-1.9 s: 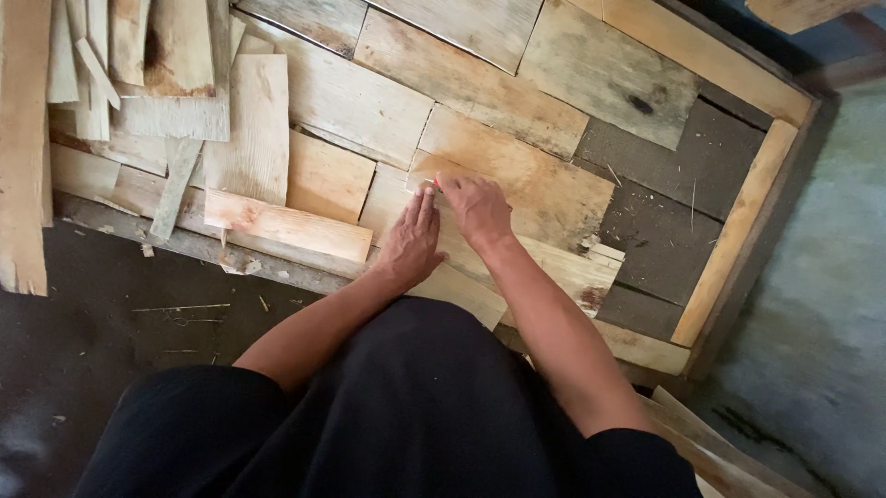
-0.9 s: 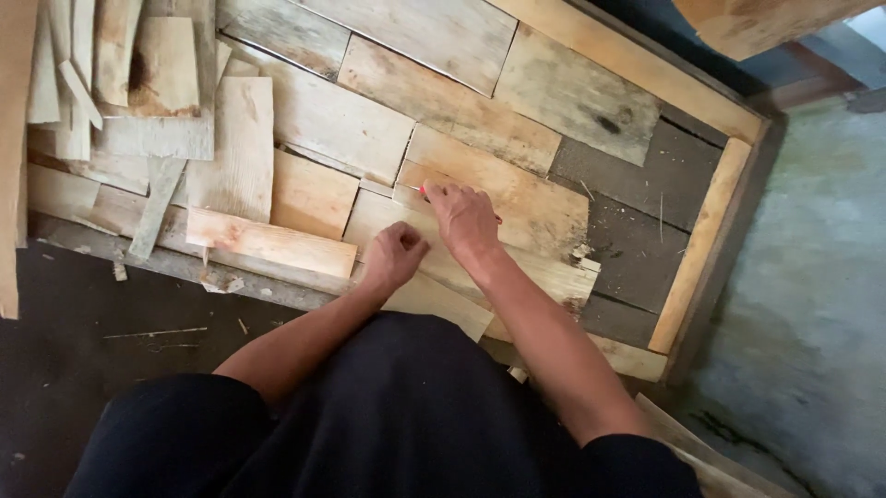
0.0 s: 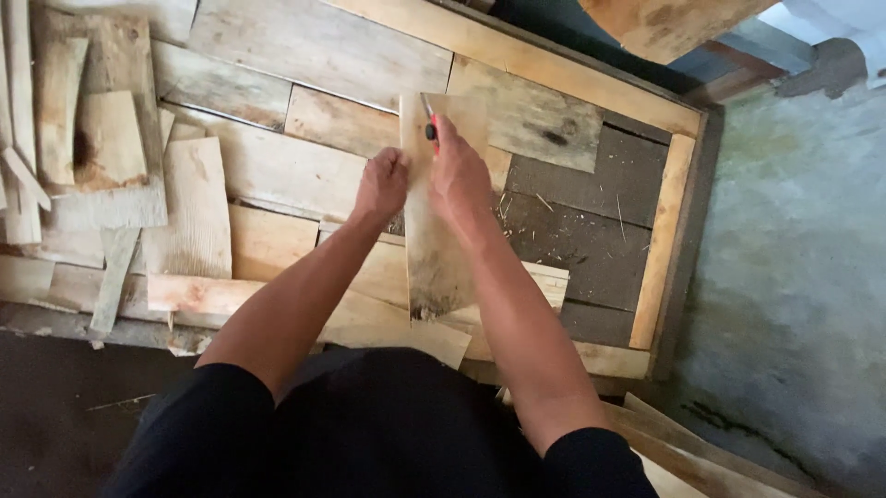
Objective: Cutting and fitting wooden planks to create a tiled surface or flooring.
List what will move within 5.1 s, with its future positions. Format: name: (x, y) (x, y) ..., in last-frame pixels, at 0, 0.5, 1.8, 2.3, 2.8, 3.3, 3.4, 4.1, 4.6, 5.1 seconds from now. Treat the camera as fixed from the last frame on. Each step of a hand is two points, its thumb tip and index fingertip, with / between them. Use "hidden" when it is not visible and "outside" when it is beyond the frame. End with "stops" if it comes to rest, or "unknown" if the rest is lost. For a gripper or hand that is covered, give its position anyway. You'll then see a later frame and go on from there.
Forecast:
red utility knife: (431, 127) (411, 108) (415, 132) (419, 151) (423, 170) (422, 190) (424, 192) (429, 224) (433, 238) (433, 252)
wide orange-tan plank with a stained end: (443, 205) (435, 183) (440, 175) (440, 176) (441, 175) stops
left hand: (404, 158)/(405, 166) (406, 230)/(397, 195) (416, 283)/(409, 215) stops
right hand: (439, 152)/(441, 113) (416, 133)/(423, 98) (426, 149)/(422, 119) (428, 170)/(426, 140) (428, 196)/(431, 160) (432, 215)/(430, 180) (433, 216)/(430, 184) (439, 247)/(435, 216) (439, 262)/(437, 229) (423, 288)/(438, 244)

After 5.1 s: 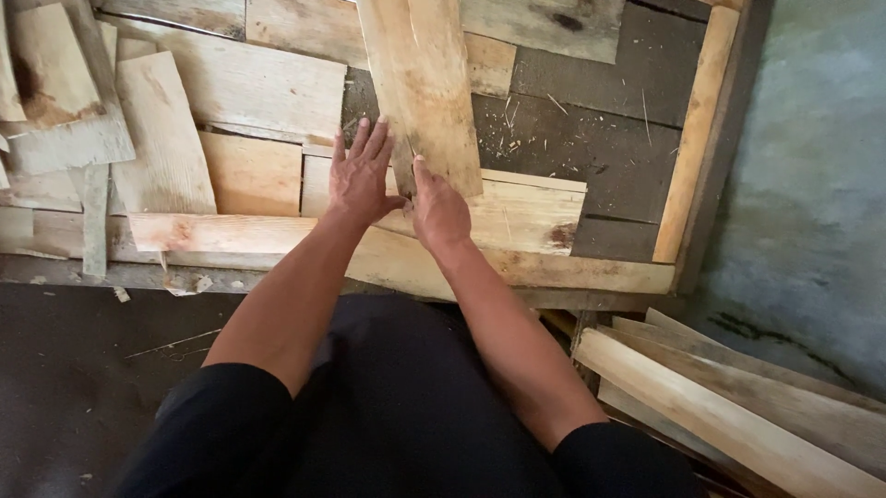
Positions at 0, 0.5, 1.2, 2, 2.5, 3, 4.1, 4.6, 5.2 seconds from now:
red utility knife: (417, 166) (419, 183) (424, 207) (430, 236) (470, 257) (489, 265) stops
wide orange-tan plank with a stained end: (422, 76) (420, 82) (421, 82) (416, 79) (410, 75) (401, 79) (459, 135) (413, 187) (450, 166)
long narrow wood strip with a dark tip: hidden hidden hidden hidden hidden hidden (110, 40) (133, 118) (151, 123)
left hand: (404, 208)/(389, 133) (402, 206)/(388, 132) (402, 207)/(387, 129) (398, 203)/(384, 127) (397, 200)/(381, 126) (379, 155)/(365, 140) (208, 143)/(220, 148) (265, 134)/(263, 121) (324, 154)/(325, 146)
right hand: (410, 207)/(420, 156) (428, 213)/(423, 173) (435, 236)/(428, 196) (443, 264)/(434, 227) (476, 267)/(479, 257) (450, 160)/(469, 129) (491, 210)/(509, 185) (493, 233)/(494, 201) (543, 213)/(548, 201)

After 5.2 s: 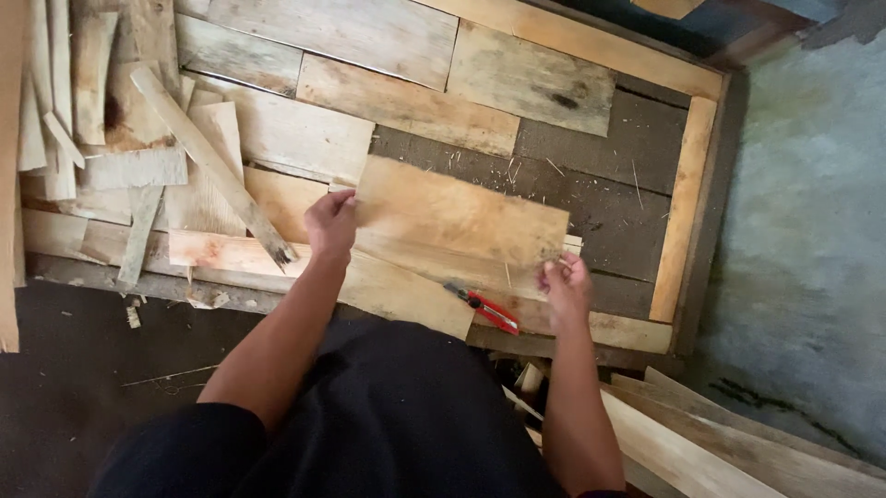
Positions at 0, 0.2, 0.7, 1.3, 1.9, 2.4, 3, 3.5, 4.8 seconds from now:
wide orange-tan plank with a stained end: (461, 216) (469, 193) (465, 185) (464, 182) (463, 187) (462, 183) (460, 184) (458, 179) (466, 177)
left hand: (351, 198)/(352, 192) (366, 177)/(366, 173) (373, 169)/(369, 168) (375, 168)/(368, 166) (374, 171)/(369, 171) (375, 171)/(366, 170) (373, 171)/(364, 171) (371, 166)/(363, 168) (365, 194)/(363, 193)
right hand: (545, 264)/(551, 254) (553, 240)/(561, 231) (546, 224)/(557, 216) (549, 221)/(554, 216) (548, 224)/(554, 219) (550, 224)/(553, 217) (550, 223)/(552, 218) (554, 224)/(553, 217) (556, 237)/(561, 233)

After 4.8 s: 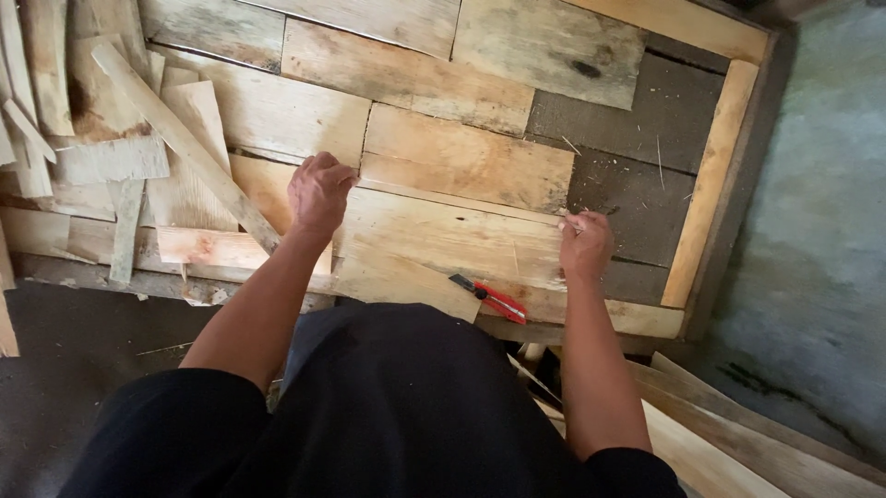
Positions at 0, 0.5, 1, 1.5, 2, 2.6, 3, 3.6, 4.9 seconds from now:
red utility knife: (493, 299) (493, 299) (493, 299) (493, 299) (493, 299) (489, 299) (485, 301) (548, 282) (549, 182)
left hand: (355, 179)/(352, 179) (356, 179)/(354, 180) (360, 176)/(352, 177) (357, 175)/(350, 175) (383, 241)/(377, 230) (413, 253)/(388, 200) (479, 236)/(488, 200) (503, 216)/(527, 192) (501, 208)/(522, 187)
right hand: (564, 224)/(569, 220) (563, 225)/(570, 218) (562, 220)/(570, 211) (559, 219)/(568, 214) (556, 255)/(563, 242) (490, 313)/(505, 297) (493, 316)/(499, 295) (546, 298)/(554, 290) (550, 206)/(565, 175)

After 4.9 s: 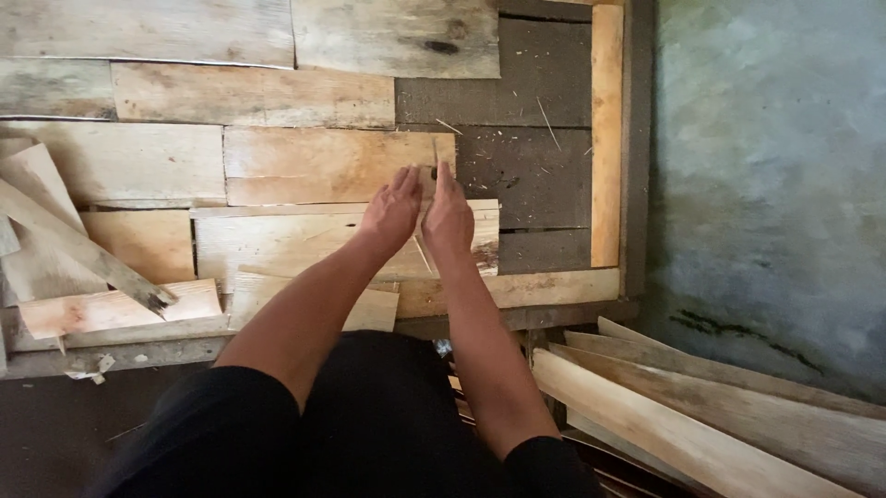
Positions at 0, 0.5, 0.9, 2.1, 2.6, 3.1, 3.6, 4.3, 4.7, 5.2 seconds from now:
red utility knife: (436, 170) (437, 166) (437, 163) (440, 207) (438, 215) (438, 221) (446, 191) (433, 158) (432, 151) (431, 177)
left hand: (400, 207)/(418, 180) (409, 206)/(415, 190) (403, 211)/(429, 180) (403, 211)/(427, 177) (417, 203)/(418, 189) (421, 191)/(423, 186) (418, 183)/(418, 171) (417, 198)/(421, 177) (414, 196)/(415, 175) (409, 195)/(415, 173)
right hand: (441, 194)/(447, 160) (437, 196)/(445, 153) (437, 192)/(446, 152) (429, 238)/(446, 196) (445, 244)/(446, 204) (440, 262)/(446, 212) (450, 214)/(452, 188) (436, 179)/(439, 144) (439, 175)/(437, 137) (441, 201)/(436, 161)

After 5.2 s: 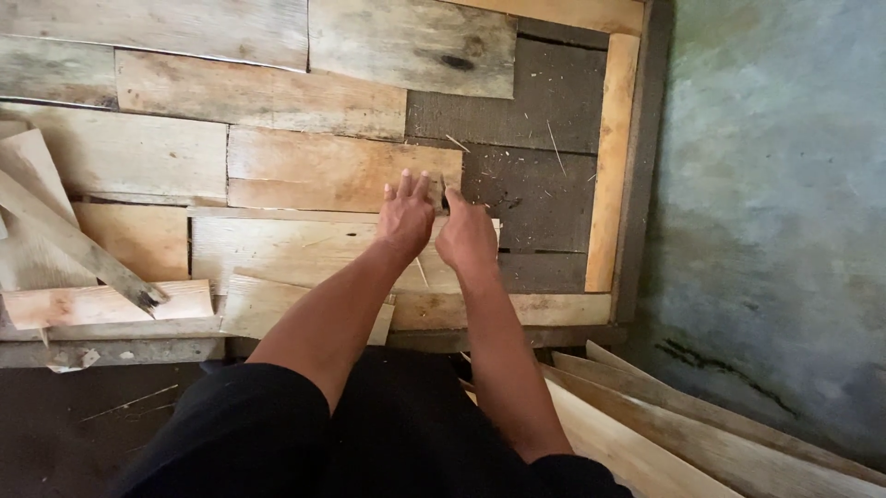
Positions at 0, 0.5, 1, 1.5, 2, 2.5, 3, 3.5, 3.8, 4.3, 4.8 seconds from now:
red utility knife: (446, 201) (446, 237) (453, 232) (447, 179) (447, 178) (447, 194) (448, 239) (457, 237) (453, 184) (448, 181) (446, 200)
right hand: (455, 228)/(452, 187) (452, 267)/(449, 231) (458, 258)/(456, 224) (449, 199)/(457, 166) (452, 198)/(458, 164) (450, 219)/(458, 183) (454, 266)/(453, 228) (464, 259)/(463, 223) (456, 205)/(462, 173) (451, 202)/(458, 169) (451, 225)/(457, 188)

